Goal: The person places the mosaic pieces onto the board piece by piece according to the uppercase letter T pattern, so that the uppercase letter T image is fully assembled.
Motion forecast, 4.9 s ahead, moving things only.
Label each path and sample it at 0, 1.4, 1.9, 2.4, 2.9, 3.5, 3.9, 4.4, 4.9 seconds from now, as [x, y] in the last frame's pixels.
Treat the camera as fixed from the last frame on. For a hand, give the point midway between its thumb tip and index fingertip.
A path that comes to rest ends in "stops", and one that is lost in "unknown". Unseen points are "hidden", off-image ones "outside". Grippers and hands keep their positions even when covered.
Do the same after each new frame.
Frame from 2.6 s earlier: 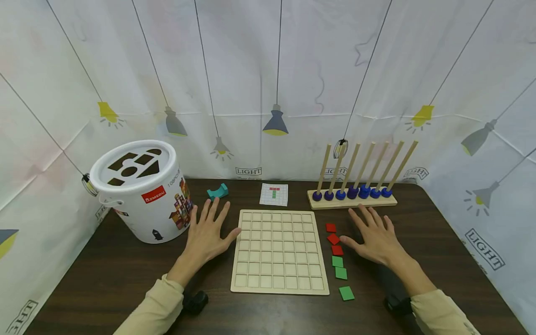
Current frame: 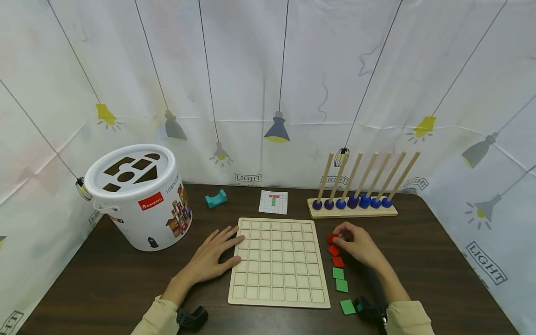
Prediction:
red square mosaic tile: [332, 238] [310, 230] [302, 229] [294, 229] [286, 228] [275, 229] [270, 231] [266, 233] [266, 234]
right hand: [341, 235] [319, 225] [310, 224] [304, 223] [296, 223] [285, 224] [280, 226] [276, 228] [276, 229]

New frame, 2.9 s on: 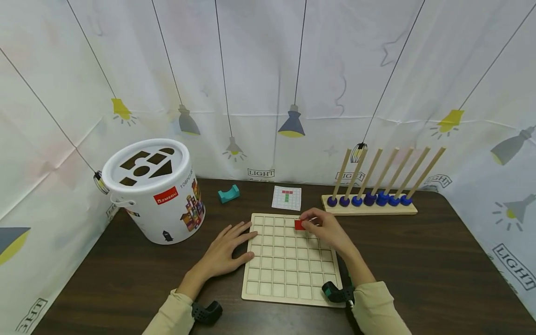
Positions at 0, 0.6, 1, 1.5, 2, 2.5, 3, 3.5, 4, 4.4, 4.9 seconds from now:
red square mosaic tile: [300, 225] [288, 226] [283, 228] [279, 230] stops
right hand: [310, 220] [299, 221] [293, 223] [289, 225] [289, 226] [291, 225] [303, 223] [320, 224] [337, 228] [348, 232] [356, 240]

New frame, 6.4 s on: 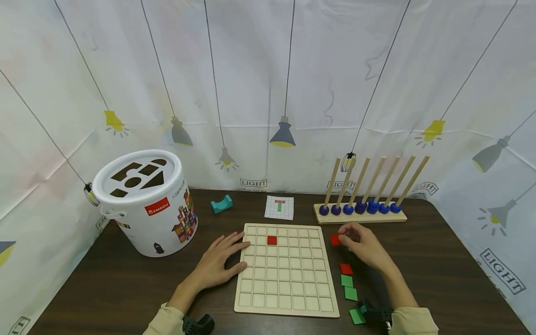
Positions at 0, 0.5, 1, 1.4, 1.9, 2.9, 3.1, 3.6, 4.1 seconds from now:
red square mosaic tile: [336, 240] [329, 239] [321, 237] [316, 235] [308, 234] [291, 236] [289, 237] [285, 240] [283, 240]
right hand: [345, 234] [338, 232] [331, 231] [326, 230] [318, 229] [303, 231] [299, 232] [295, 234] [294, 236]

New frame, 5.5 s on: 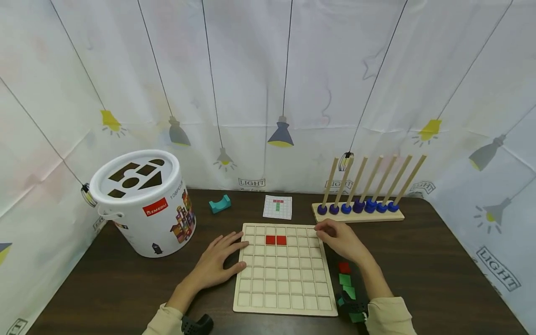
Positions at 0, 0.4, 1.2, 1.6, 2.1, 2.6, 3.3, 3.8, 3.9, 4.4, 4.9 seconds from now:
red square mosaic tile: [344, 268] [344, 268] [343, 266] [344, 265] [347, 260] [338, 248] [321, 241] [313, 239] [310, 238] [304, 237] [296, 239]
right hand: [323, 230] [336, 243] [348, 261] [349, 259] [350, 256] [342, 242] [329, 236] [322, 234] [320, 234] [312, 233] [307, 234]

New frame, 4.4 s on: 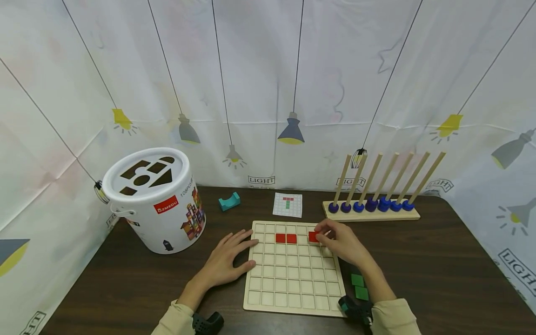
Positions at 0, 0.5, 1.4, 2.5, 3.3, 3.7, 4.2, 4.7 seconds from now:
red square mosaic tile: [314, 236] [307, 238] [302, 239] stops
right hand: [323, 232] [318, 233] [314, 234] [318, 234] [338, 240] [349, 249] [359, 267] [365, 286]

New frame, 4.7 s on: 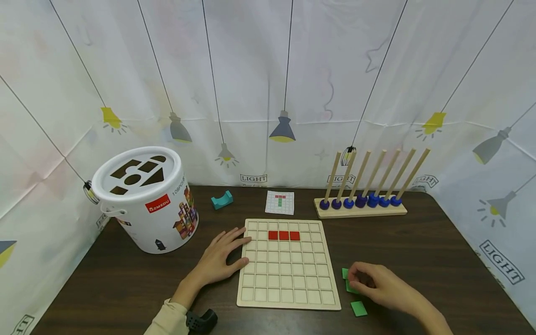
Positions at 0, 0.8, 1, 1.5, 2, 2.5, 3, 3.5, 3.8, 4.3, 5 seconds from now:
green square mosaic tile: [358, 308] [358, 308] [359, 308] [352, 302] [341, 286] [333, 269] [324, 260] [317, 254] [312, 251] [305, 249] [295, 246]
right hand: [355, 279] [360, 303] [361, 303] [357, 294] [348, 278] [340, 261] [332, 253] [326, 248] [322, 246] [315, 244] [304, 240]

